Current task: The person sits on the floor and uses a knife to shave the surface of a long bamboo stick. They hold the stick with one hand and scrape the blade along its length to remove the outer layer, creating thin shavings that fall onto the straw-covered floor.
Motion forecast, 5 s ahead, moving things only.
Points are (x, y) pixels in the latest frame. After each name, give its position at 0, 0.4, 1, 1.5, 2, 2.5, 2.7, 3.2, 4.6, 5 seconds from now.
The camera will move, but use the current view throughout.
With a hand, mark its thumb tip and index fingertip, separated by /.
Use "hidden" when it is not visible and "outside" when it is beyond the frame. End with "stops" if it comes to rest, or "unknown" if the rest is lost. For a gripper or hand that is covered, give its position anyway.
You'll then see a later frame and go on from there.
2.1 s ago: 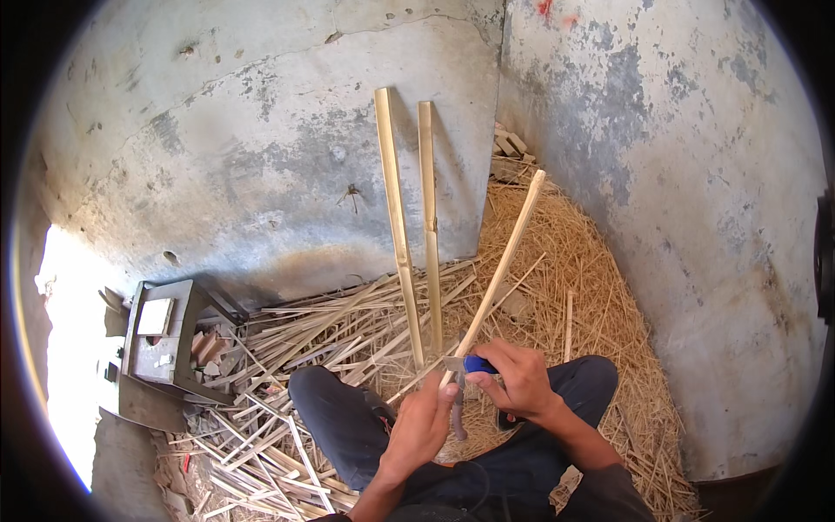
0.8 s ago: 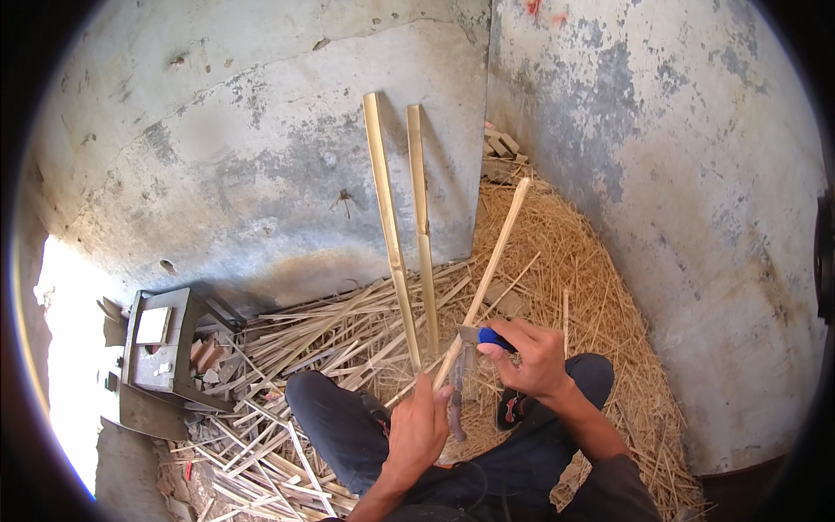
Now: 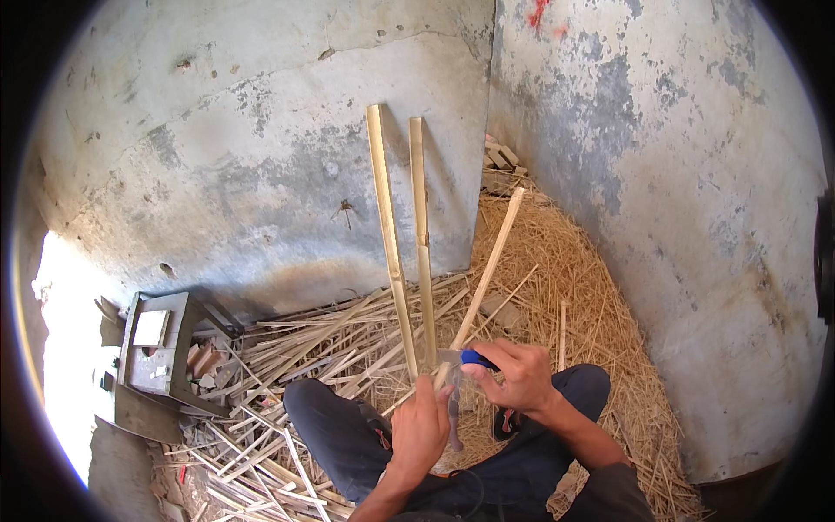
long split bamboo stick: (475, 308) (461, 338) (458, 338) (460, 317) (452, 331) (451, 350) (449, 377) (455, 347) (448, 352) (454, 346)
blue utility knife: (475, 359) (507, 289) (510, 293) (457, 366) (477, 320) (502, 283) (520, 257) (519, 273) (481, 277) (493, 265)
left hand: (446, 388)/(432, 392) (436, 410)/(419, 413) (418, 404)/(421, 417) (423, 388)/(431, 406) (421, 400)/(425, 413) (415, 415)/(425, 433) (409, 419)/(421, 444) (410, 412)/(422, 430) (420, 416)/(413, 422) (424, 410)/(417, 418)
right hand: (467, 367)/(475, 348) (496, 293)/(503, 281) (496, 292)/(499, 291) (449, 375)/(459, 358) (467, 325)/(474, 313) (490, 281)/(494, 276) (522, 254)/(510, 260) (498, 278)/(502, 253) (491, 270)/(491, 264) (500, 266)/(500, 258)

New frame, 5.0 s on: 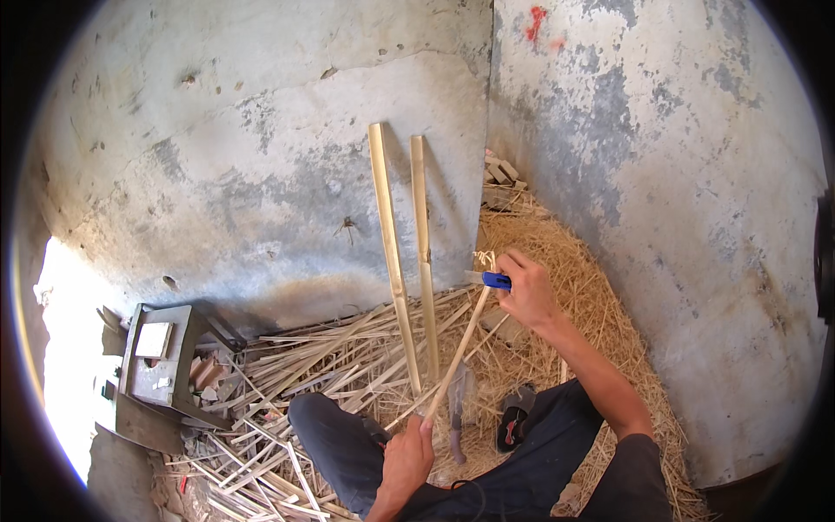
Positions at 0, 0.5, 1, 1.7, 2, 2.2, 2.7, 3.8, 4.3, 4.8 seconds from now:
long split bamboo stick: (457, 360) (459, 357) (458, 360) (465, 374) (462, 375) (462, 374) (458, 377) (466, 334) (474, 322) (472, 325)
blue utility knife: (494, 281) (506, 267) (514, 266) (575, 260) (555, 276) (535, 286) (518, 290) (480, 378) stops
left hand: (427, 423)/(421, 431) (431, 419)/(421, 424) (431, 418)/(424, 425) (421, 428)/(432, 447) (420, 430)/(432, 450) (419, 431)/(427, 450) (418, 431)/(425, 450) (424, 394)/(453, 418) (432, 395)/(451, 415) (457, 404)/(442, 407)
right hand: (501, 281)/(501, 274) (501, 270)/(506, 266) (496, 265)/(507, 264) (558, 237)/(548, 242) (531, 275)/(525, 262) (511, 292)/(507, 268) (516, 294)/(512, 283) (468, 390)/(476, 368) stops

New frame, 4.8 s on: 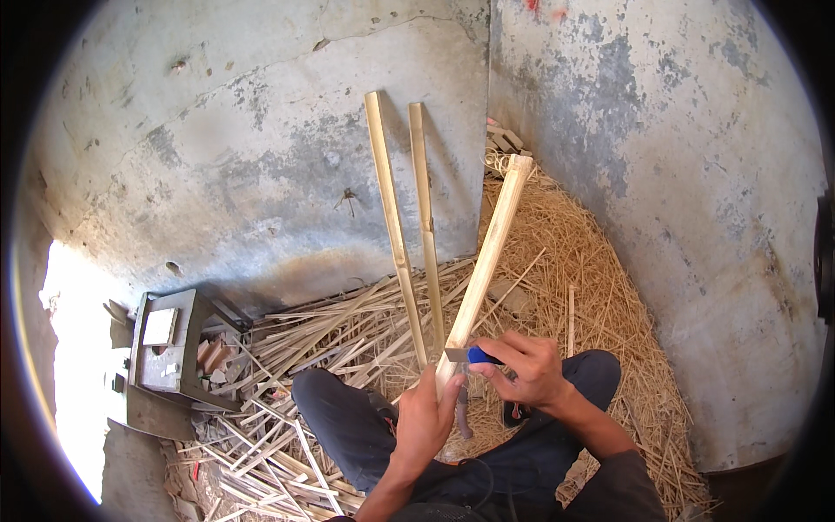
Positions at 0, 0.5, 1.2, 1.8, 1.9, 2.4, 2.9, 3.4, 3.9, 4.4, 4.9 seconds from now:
long split bamboo stick: (475, 295) (477, 311) (462, 346) (477, 361) (477, 361) (474, 303) (472, 299) (469, 327) (465, 342) (477, 307) (475, 314)
blue utility knife: (479, 355) (505, 322) (526, 271) (554, 240) (550, 246) (479, 356) (473, 357) (509, 296) (528, 274) (474, 363) (491, 337)
left hand: (460, 378)/(445, 382) (457, 387)/(441, 392) (445, 415)/(429, 418) (442, 413)/(438, 441) (441, 415)/(437, 442) (443, 381)/(447, 402) (451, 377)/(449, 375) (448, 400)/(440, 409) (435, 406)/(439, 416) (445, 387)/(446, 387) (449, 392)/(441, 392)
right hand: (473, 369)/(479, 345) (490, 337)/(497, 316) (516, 275)/(524, 261) (549, 242)/(543, 240) (560, 236)/(551, 237) (473, 366)/(480, 345) (467, 369)/(474, 349) (500, 302)/(508, 289) (525, 266)/(515, 277) (466, 375)/(475, 356) (480, 345)/(491, 328)

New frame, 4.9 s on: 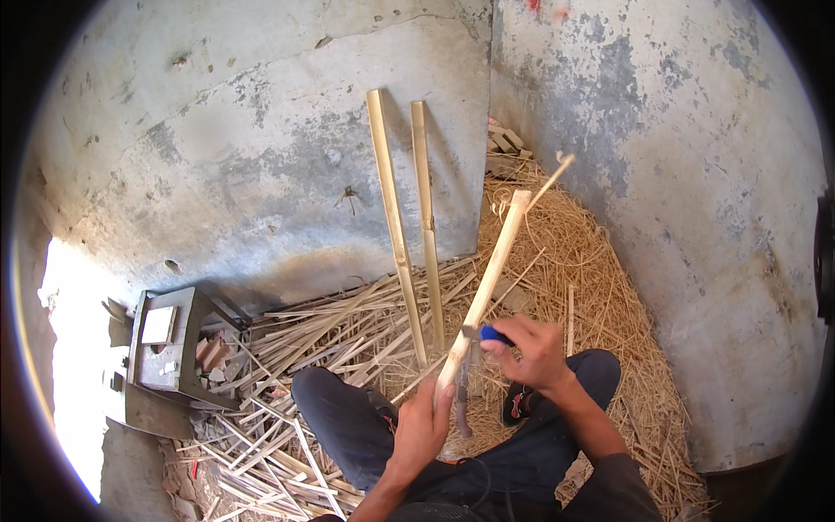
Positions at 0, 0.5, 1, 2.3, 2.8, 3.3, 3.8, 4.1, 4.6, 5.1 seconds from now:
long split bamboo stick: (476, 313) (469, 342) (483, 341) (527, 296) (537, 274) (545, 267) (551, 240) (550, 216) (545, 210) (516, 238)
blue utility knife: (493, 335) (529, 264) (569, 224) (590, 267) (595, 260) (593, 254) (592, 240) (587, 217) (572, 249) (534, 300)
left hand: (450, 391)/(442, 391) (447, 411)/(439, 413) (429, 468)/(436, 451) (409, 422)/(401, 397) (388, 390)/(391, 388) (415, 395)/(414, 389) (403, 396)/(410, 407) (412, 396)/(431, 410) (430, 381)/(424, 360) (452, 349)/(462, 356)
right hand: (482, 344)/(493, 327) (518, 265)/(525, 255) (570, 209)/(553, 213) (583, 236)/(579, 245) (596, 235)/(588, 220) (575, 240)/(578, 215) (566, 234)/(569, 199) (557, 209)/(558, 179) (525, 239)/(536, 222) (493, 302)/(498, 290)

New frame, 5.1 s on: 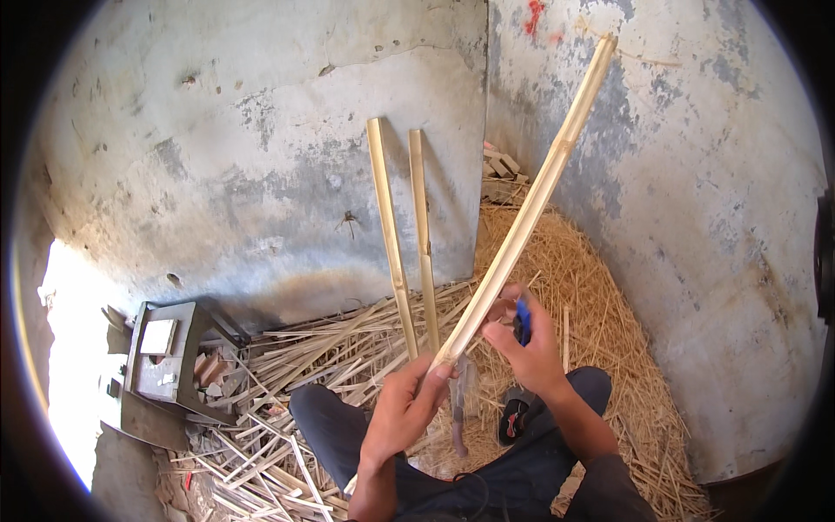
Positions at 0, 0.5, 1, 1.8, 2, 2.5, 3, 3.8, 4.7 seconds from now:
long split bamboo stick: (506, 261) (507, 272) (496, 279) (480, 304) (484, 303) (481, 309) (474, 323) (481, 279) (491, 271)
blue utility knife: (523, 320) (475, 367) (479, 358) (492, 334) (486, 342) (491, 332) (523, 271) (513, 312) (469, 383)
left hand: (445, 366)/(455, 373) (469, 377)/(460, 375) (455, 372)/(452, 374) (442, 389)/(438, 390) (446, 391)/(442, 391) (439, 399)/(437, 402) (422, 425)/(419, 429) (421, 407)/(430, 415) (460, 395)/(444, 395)
right hand: (484, 322)/(489, 310) (470, 379)/(480, 355) (471, 370)/(482, 349) (483, 343)/(494, 326) (478, 353)/(490, 335) (483, 341)/(493, 326) (519, 274)/(525, 271) (488, 311)/(481, 302) (460, 396)/(467, 373)

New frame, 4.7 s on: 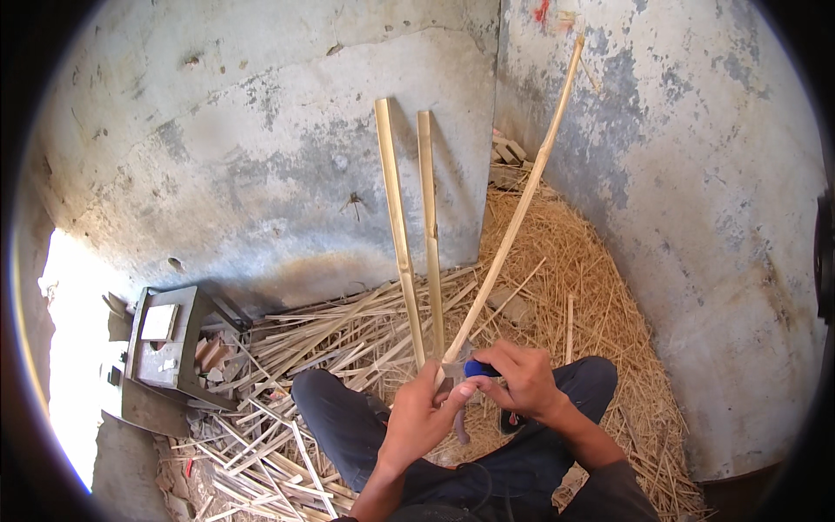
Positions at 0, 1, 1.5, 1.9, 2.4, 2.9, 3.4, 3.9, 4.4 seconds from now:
long split bamboo stick: (502, 254) (502, 255) (508, 292) (503, 267) (498, 259) (498, 271) (489, 277) (493, 292) (483, 322)
blue utility knife: (478, 369) (485, 351) (564, 259) (480, 365) (468, 371) (483, 347) (476, 348) (506, 309) (576, 281)
left hand: (468, 381)/(451, 381) (456, 372)/(442, 371) (448, 401)/(438, 409) (442, 383)/(450, 402) (449, 379)/(448, 385) (445, 385)/(441, 394) (437, 393)/(434, 399) (433, 410)/(429, 416) (399, 432)/(404, 459)
right hand: (468, 382)/(475, 359) (472, 363)/(486, 341) (549, 261)/(557, 258) (472, 373)/(481, 353) (459, 382)/(469, 361) (471, 358)/(485, 340) (466, 357)/(481, 340) (496, 315)/(508, 305) (566, 279)/(575, 277)

